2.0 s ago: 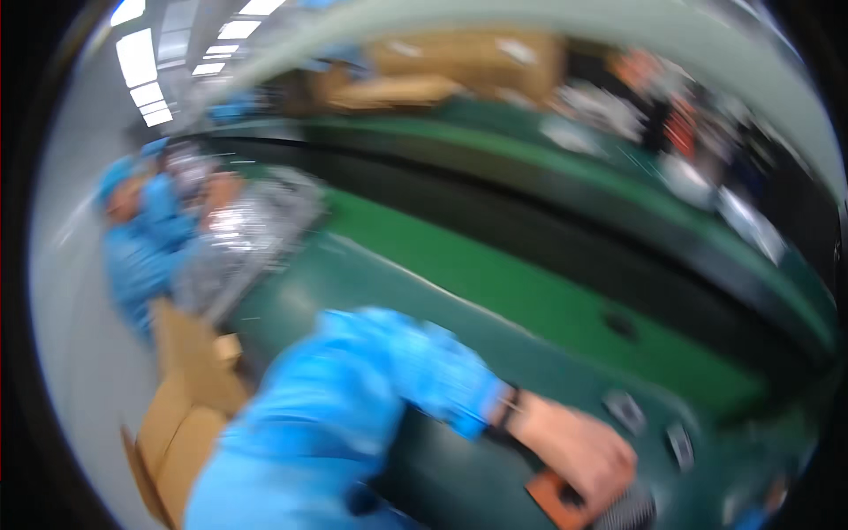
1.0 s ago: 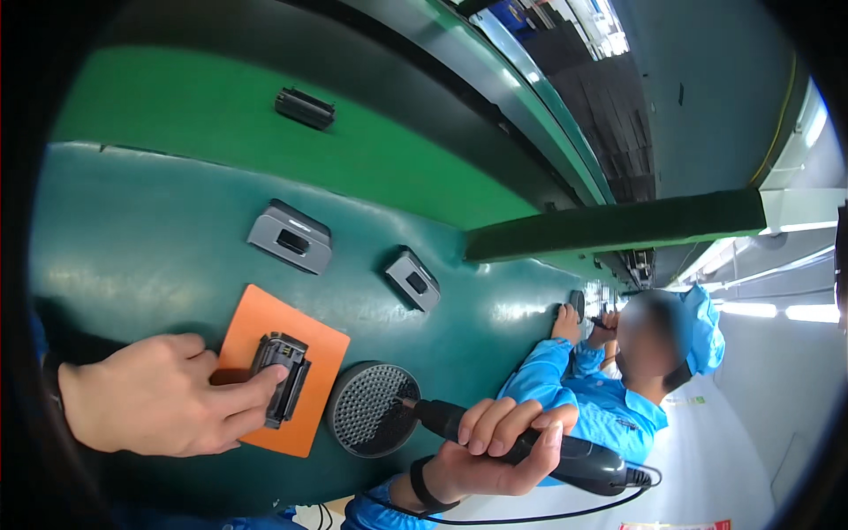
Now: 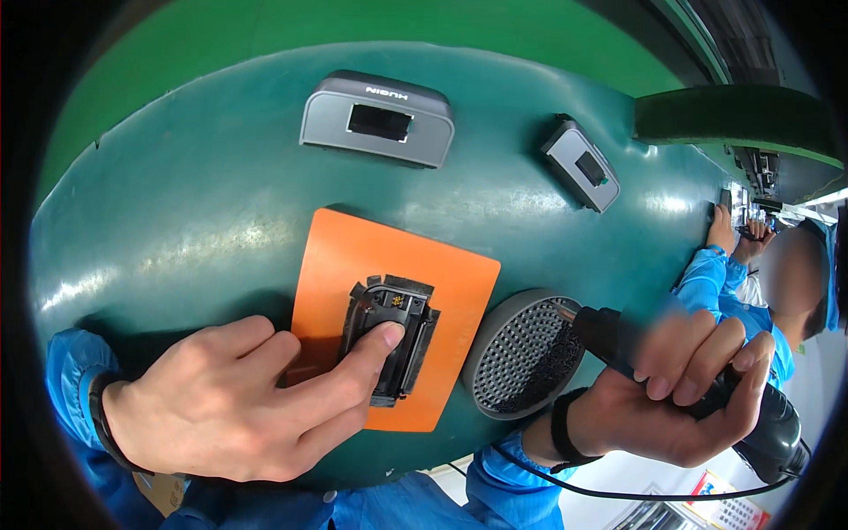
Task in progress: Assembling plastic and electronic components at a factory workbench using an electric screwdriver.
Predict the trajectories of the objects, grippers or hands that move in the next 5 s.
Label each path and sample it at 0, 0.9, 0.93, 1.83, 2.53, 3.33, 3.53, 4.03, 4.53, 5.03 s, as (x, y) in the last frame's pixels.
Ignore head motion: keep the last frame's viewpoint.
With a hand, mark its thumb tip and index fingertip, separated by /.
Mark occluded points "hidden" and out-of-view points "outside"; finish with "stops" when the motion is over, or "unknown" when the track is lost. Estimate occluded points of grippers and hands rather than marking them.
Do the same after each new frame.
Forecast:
black electric screwdriver: (689, 382) (666, 405) (656, 397) (553, 411) (680, 420) (667, 390) (669, 393) (659, 473) (522, 519) (522, 514)
gray and black plastic housing: (388, 341) (410, 316) (408, 316) (404, 312) (414, 309) (402, 332) (404, 333) (410, 315) (401, 319) (404, 316)
left hand: (314, 408)/(332, 369) (333, 379)/(334, 368) (333, 379)/(336, 367) (336, 374)/(355, 355) (343, 366)/(356, 355) (327, 388)/(342, 362) (338, 387)/(354, 356) (338, 381)/(344, 362) (342, 395)/(342, 366) (341, 398)/(349, 359)

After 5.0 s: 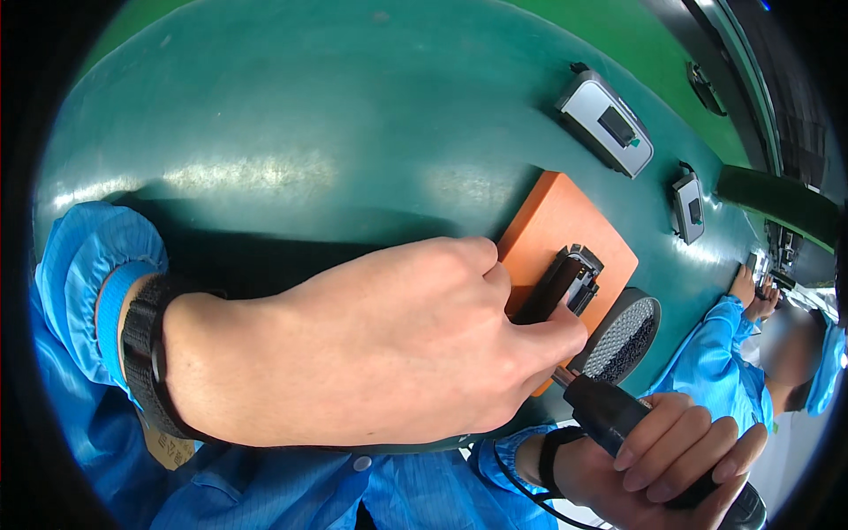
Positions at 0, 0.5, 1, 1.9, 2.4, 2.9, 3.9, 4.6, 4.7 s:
black electric screwdriver: (662, 453) (665, 450) (662, 489) (661, 480) (648, 469) (638, 466) (691, 426) (737, 431) (740, 425)
left hand: (473, 355)/(494, 316) (487, 358)/(514, 313) (484, 370)/(482, 336) (489, 364)/(504, 318) (473, 348)/(500, 313) (470, 350)/(487, 319) (439, 361)/(501, 321) (473, 340)/(499, 314) (474, 342)/(501, 315)
right hand: (732, 496)/(731, 477) (743, 485)/(723, 478) (740, 529)/(725, 519) (743, 526)/(711, 524) (725, 509)/(715, 498) (720, 502)/(697, 502) (744, 437)/(726, 432) unknown

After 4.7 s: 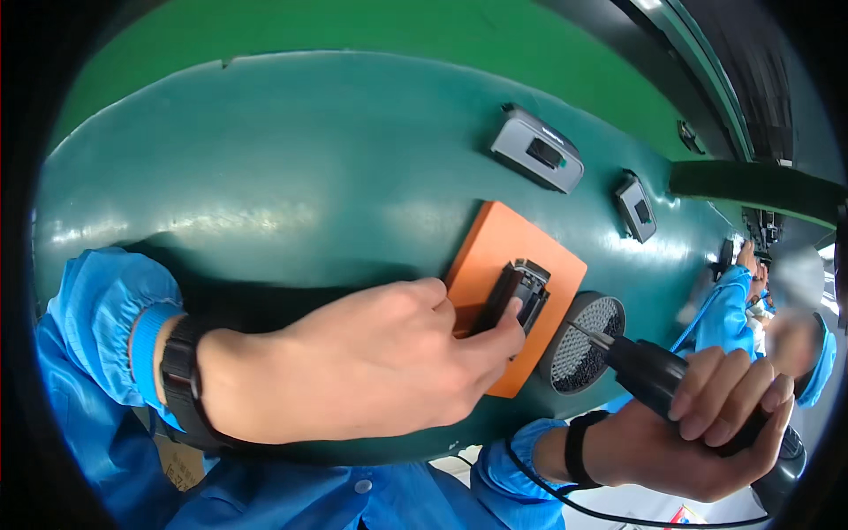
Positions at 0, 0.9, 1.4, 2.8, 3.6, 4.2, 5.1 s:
black electric screwdriver: (698, 401) (662, 364) (664, 357) (658, 409) (661, 412) (603, 450) (575, 463)
left hand: (434, 356)/(456, 331) (433, 364)/(452, 341) (430, 363)/(449, 339) (414, 375)/(465, 337) (409, 356)/(470, 324) (431, 347)/(437, 335) (436, 365)/(438, 346)
right hand: (780, 418)/(765, 400) (751, 370)/(725, 346) (752, 347)/(709, 345) (722, 405)/(699, 402) (726, 406)/(700, 407) (686, 475)/(652, 472) (659, 483)/(615, 473)

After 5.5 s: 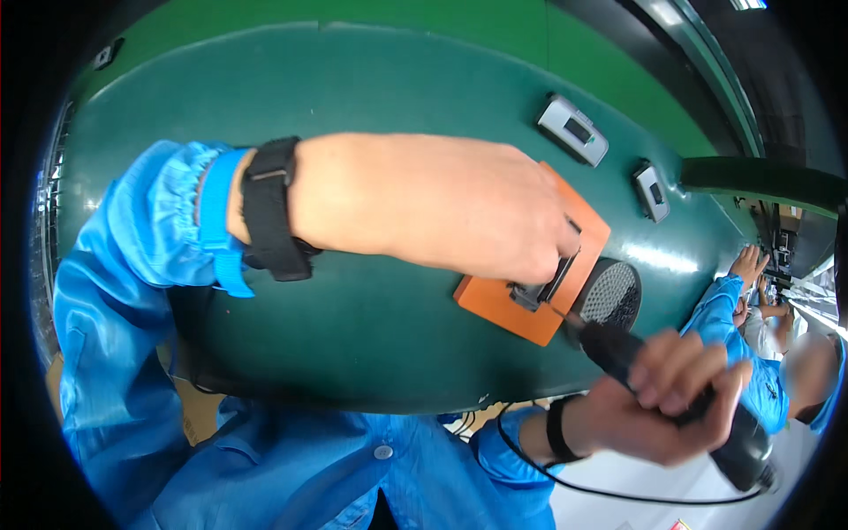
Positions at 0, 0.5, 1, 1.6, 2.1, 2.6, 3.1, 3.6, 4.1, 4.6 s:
black electric screwdriver: (669, 391) (688, 458) (684, 455) (689, 436) (699, 388) (686, 363) (697, 357) (691, 299) (688, 293) (686, 292)
gray and black plastic housing: (546, 272) (536, 97) outside stops
gray and black plastic housing: (574, 130) (574, 130) (566, 145) (568, 271) (549, 259) (541, 265) (546, 261) (554, 255) stops
left hand: (505, 262)/(516, 245) (621, 131)/(579, 119) (547, 153)/(560, 121) (525, 261)/(521, 244) (473, 320)/(505, 280) (448, 318)/(505, 274) (462, 301)/(492, 282) (486, 304)/(501, 293) (488, 301)/(503, 290) (487, 301)/(495, 292)
right hand: (739, 388)/(715, 390) (728, 461)/(708, 460) (726, 454)/(702, 459) (718, 434)/(703, 434) (738, 387)/(724, 383) (728, 359)/(711, 358) (746, 341)/(727, 346) (759, 295)/(740, 286) (755, 288)/(732, 286) (756, 283)/(730, 288)

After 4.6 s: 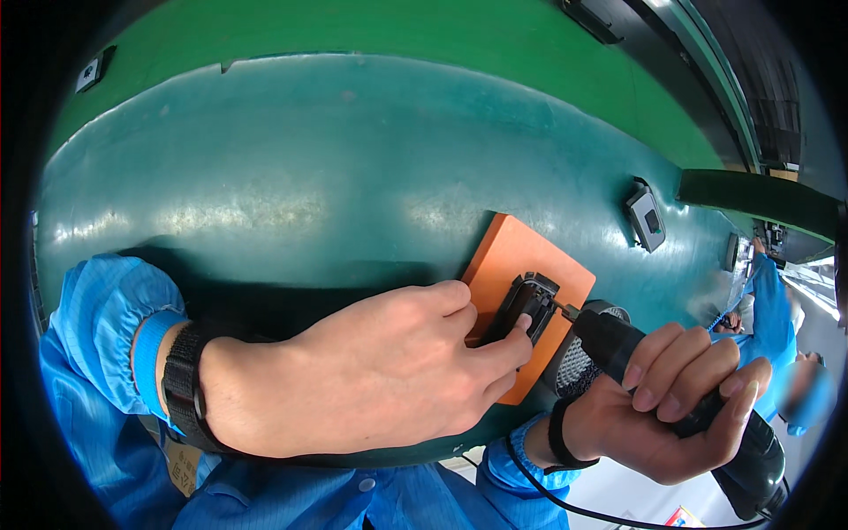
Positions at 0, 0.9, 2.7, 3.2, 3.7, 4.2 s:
black electric screwdriver: (673, 391) (697, 405) (669, 368) (662, 376) (690, 412) (685, 386)
gray and black plastic housing: (526, 313) (523, 316) (527, 307) (525, 306) (511, 315) (508, 318)
left hand: (449, 370)/(460, 354) (450, 373)/(463, 359) (447, 371)/(466, 352) (449, 365)/(472, 345) (427, 371)/(463, 350) (413, 375)/(462, 346)
right hand: (753, 392)/(724, 394) (765, 419)/(749, 413) (761, 363)/(732, 352) (753, 368)/(719, 346) (742, 418)/(730, 402) (741, 382)/(719, 380)

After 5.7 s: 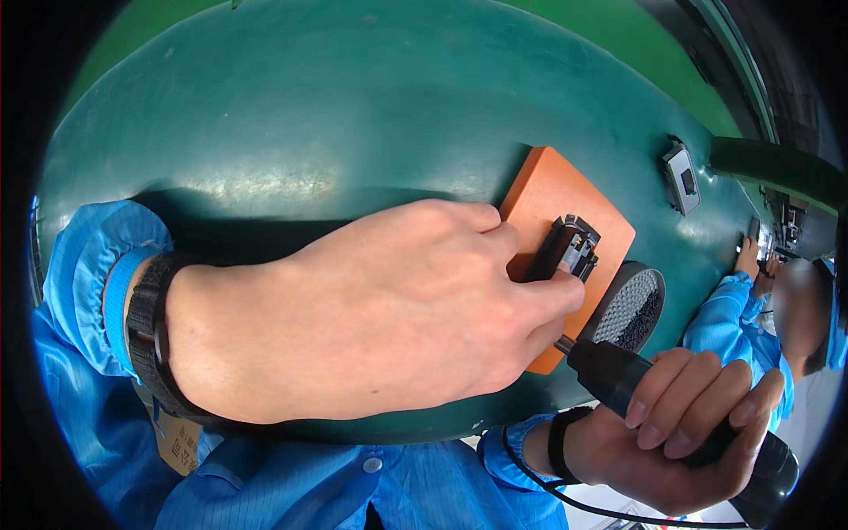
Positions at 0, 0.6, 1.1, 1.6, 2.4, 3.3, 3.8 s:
black electric screwdriver: (682, 417) (675, 430) (690, 433) (688, 427) (662, 439) (693, 430) (687, 481)
gray and black plastic housing: (564, 256) (569, 254) (547, 268) (553, 268) (570, 248) (573, 234) (623, 284)
left hand: (474, 323)/(504, 289) (475, 320)/(500, 296) (418, 337)/(505, 284) (421, 336)/(505, 285) (461, 326)/(509, 296) (486, 320)/(503, 289) (664, 289)/(624, 267)
right hand: (765, 420)/(735, 423) (743, 462)/(718, 450) (740, 439)/(722, 434) (737, 430)/(718, 427) (754, 471)/(722, 474) (785, 425)/(732, 422) outside/(699, 525)

